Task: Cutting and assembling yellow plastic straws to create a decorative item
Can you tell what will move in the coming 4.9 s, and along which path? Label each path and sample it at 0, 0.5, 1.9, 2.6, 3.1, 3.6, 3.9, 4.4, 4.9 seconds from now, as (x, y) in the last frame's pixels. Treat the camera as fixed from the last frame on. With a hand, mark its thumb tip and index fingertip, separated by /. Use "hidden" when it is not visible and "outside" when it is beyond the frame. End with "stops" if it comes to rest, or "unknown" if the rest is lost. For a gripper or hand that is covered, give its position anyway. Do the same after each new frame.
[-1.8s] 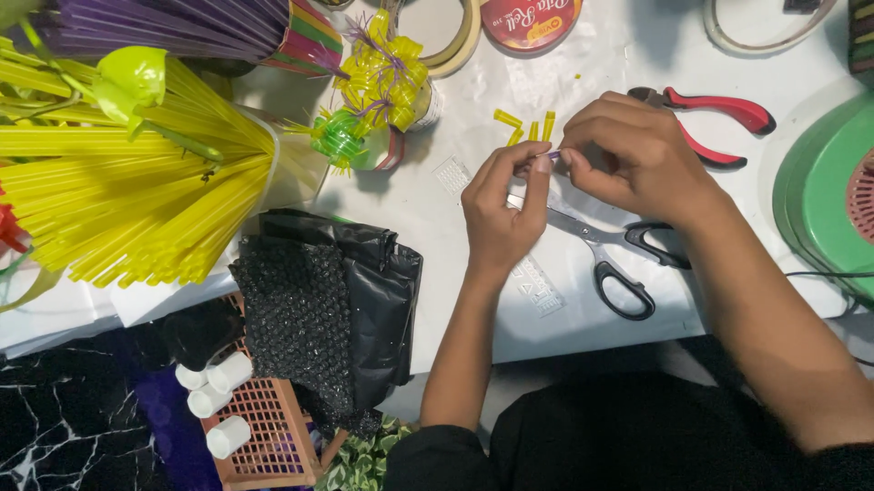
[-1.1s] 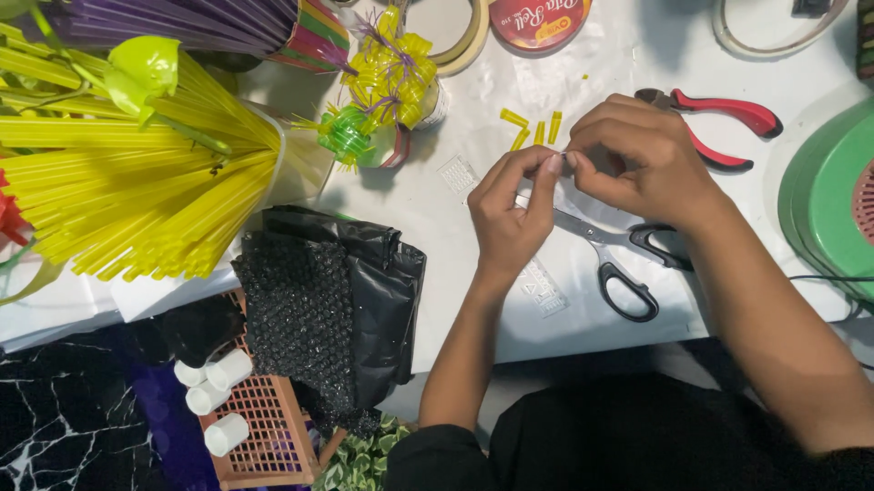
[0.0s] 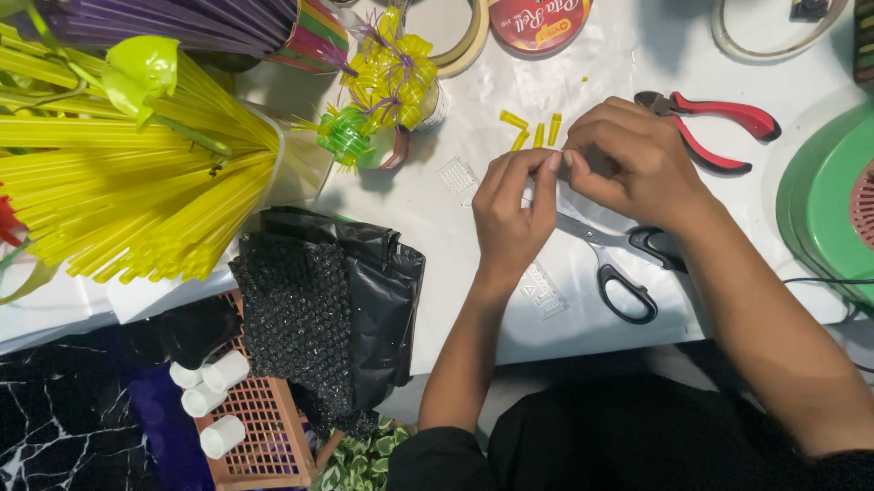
left hand: (552, 155)/(556, 155) (551, 154)/(559, 154) (554, 156)/(560, 158) (559, 158)/(564, 159) (559, 157)/(563, 161) (548, 155)/(547, 148) (547, 156)/(538, 134) (556, 156)/(551, 145) (548, 156)/(539, 146)
right hand: (560, 148)/(574, 158) (563, 147)/(587, 162) (562, 158)/(578, 170) (565, 151)/(580, 171) (564, 152)/(580, 170) (560, 153)/(561, 142) stops

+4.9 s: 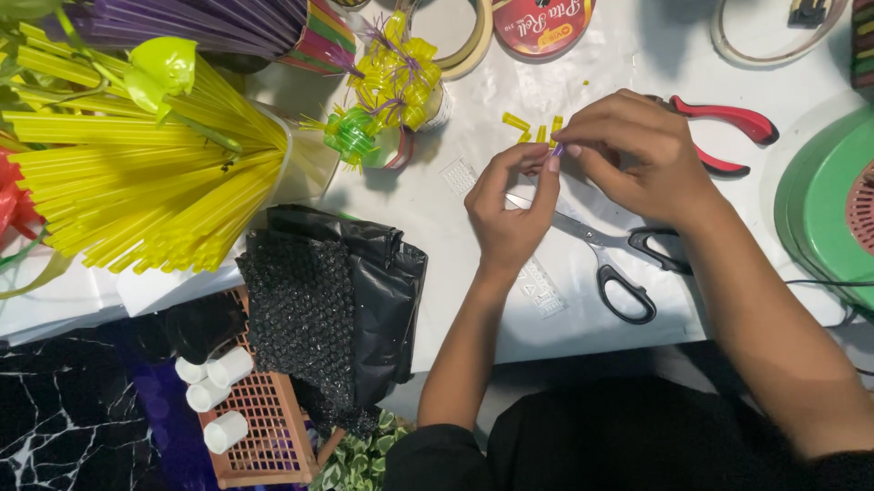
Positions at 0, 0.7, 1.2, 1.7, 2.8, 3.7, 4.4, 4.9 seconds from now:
short purple straw piece: (557, 150) (561, 154) (549, 146) (552, 151) (572, 134) (571, 143) hidden hidden
left hand: (549, 157)/(540, 146) (557, 160)/(551, 152) (536, 155)/(526, 144) (539, 157)/(533, 148) (510, 151)/(511, 134) (530, 151)/(539, 136) (541, 154)/(533, 137) (539, 157)/(528, 131)
right hand: (570, 141)/(562, 140) (565, 141)/(567, 145) (564, 146)/(561, 123) (558, 153)/(557, 145) (585, 124)/(575, 116) (576, 123)/(569, 121) (562, 149)/(565, 141) (562, 149)/(562, 145)

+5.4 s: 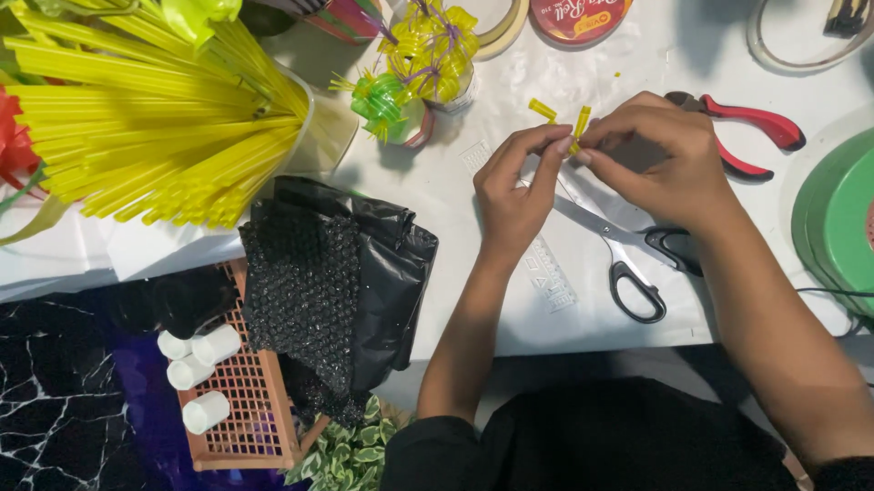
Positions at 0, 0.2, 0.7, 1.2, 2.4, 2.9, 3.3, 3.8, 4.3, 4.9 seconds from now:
black-handled scissors: (619, 239) (619, 239) (619, 239) (619, 239) (684, 285) (664, 269) (675, 274) (673, 274) stops
short yellow straw piece: (574, 147) (581, 140) (584, 139) (583, 145) (528, 150) (629, 188) (638, 187) (642, 196) (641, 196) (631, 193)
left hand: (561, 139)/(564, 126) (569, 145)/(568, 121) (571, 147)/(575, 146) (577, 156)/(570, 137) (530, 166)/(472, 173) (618, 199)/(559, 208) (626, 202)/(600, 220) (631, 210)/(610, 225) (630, 210)/(608, 225) (622, 206)/(589, 225)
right hand: (577, 152)/(585, 140) (587, 145)/(605, 128) (587, 137)/(591, 132) (594, 147)/(601, 146) (669, 342)/(677, 316) (673, 346)/(626, 327) (687, 349)/(643, 327) (673, 348)/(624, 302) (663, 328)/(633, 307) (660, 321)/(626, 286)

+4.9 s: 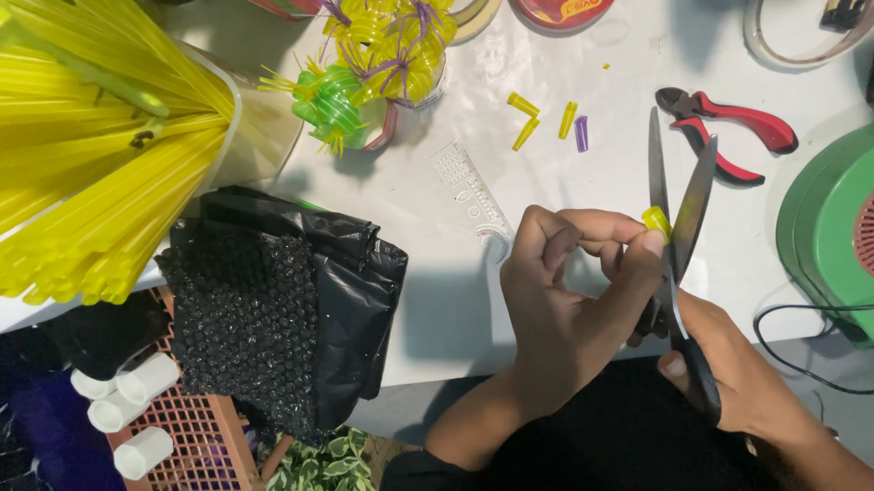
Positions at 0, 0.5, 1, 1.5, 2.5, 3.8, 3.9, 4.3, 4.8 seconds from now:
black-handled scissors: (669, 284) (664, 284) (661, 286) (659, 291) (651, 295) stops
short yellow straw piece: (657, 224) (649, 226) (644, 231) (639, 236) (621, 238) (608, 251) (607, 252) (602, 256) (599, 258)
left hand: (648, 241)/(609, 263) (641, 243)/(604, 258) (636, 246)/(607, 252) (630, 252)/(587, 261) (603, 254)/(552, 245) (590, 265)/(543, 242) (589, 265)/(545, 243) (580, 276)/(538, 236) (577, 280)/(544, 237)
right hand: (673, 355)/(620, 301) (672, 354)/(632, 331) (670, 349)/(640, 343) (669, 361)/(635, 343) (659, 349)/(638, 347) (666, 361)/(651, 348) (668, 362)/(653, 351) (671, 365)/(656, 354) (665, 363)/(658, 357)

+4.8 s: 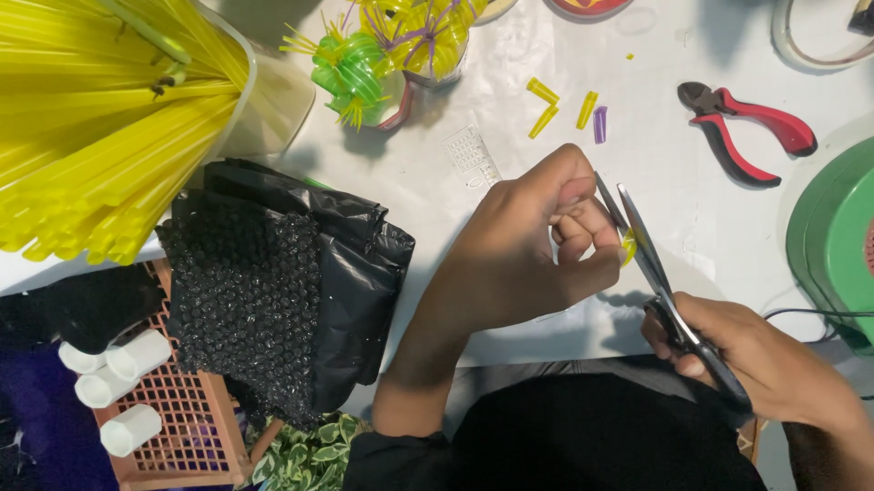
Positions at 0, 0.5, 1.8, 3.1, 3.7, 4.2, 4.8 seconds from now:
black-handled scissors: (665, 297) (658, 278) (692, 304) (687, 300) (712, 234) (699, 224) (706, 231)
short yellow straw piece: (628, 247) (643, 216) (680, 246) (678, 248) (545, 184) (532, 163) (533, 165)
left hand: (603, 269)/(573, 223) (650, 236)/(627, 205) (664, 254)/(655, 264) (661, 258)/(660, 258) (535, 198)/(538, 189) (530, 173)/(525, 174) (539, 123)/(545, 129)
right hand: (677, 360)/(667, 355) (655, 337)/(646, 329) (730, 384)/(657, 346) (717, 373)/(654, 341) (667, 282)/(685, 259) (672, 277)/(678, 264) (676, 285)/(684, 273)

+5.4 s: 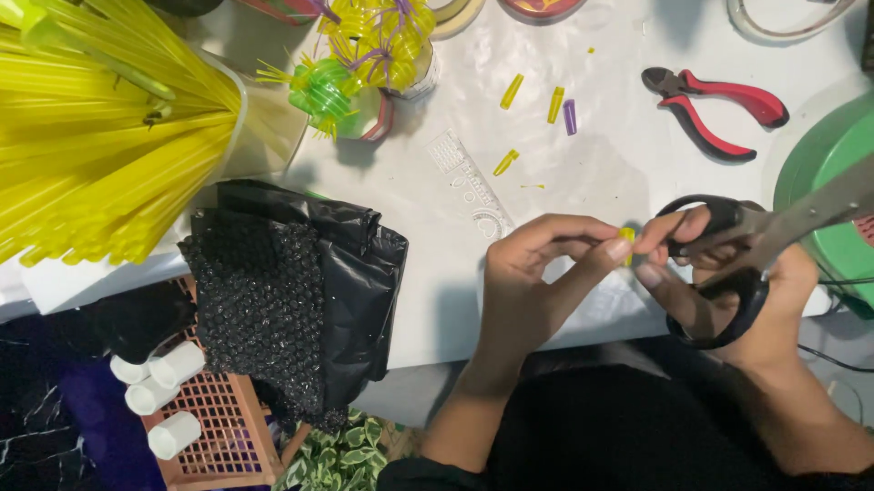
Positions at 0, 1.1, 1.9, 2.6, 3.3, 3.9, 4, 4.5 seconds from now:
black-handled scissors: (767, 232) (661, 282) (649, 288) stops
short yellow straw piece: (625, 245) (582, 214) (613, 225) stops
left hand: (623, 247)/(617, 240) (584, 226)/(585, 224) (609, 238)/(613, 240) (618, 244)/(618, 256) stops
right hand: (643, 269)/(684, 239) (671, 367)/(632, 322) (662, 369)/(627, 333) (670, 375)/(617, 316) (661, 355)/(614, 322) (658, 349)/(630, 339) stops

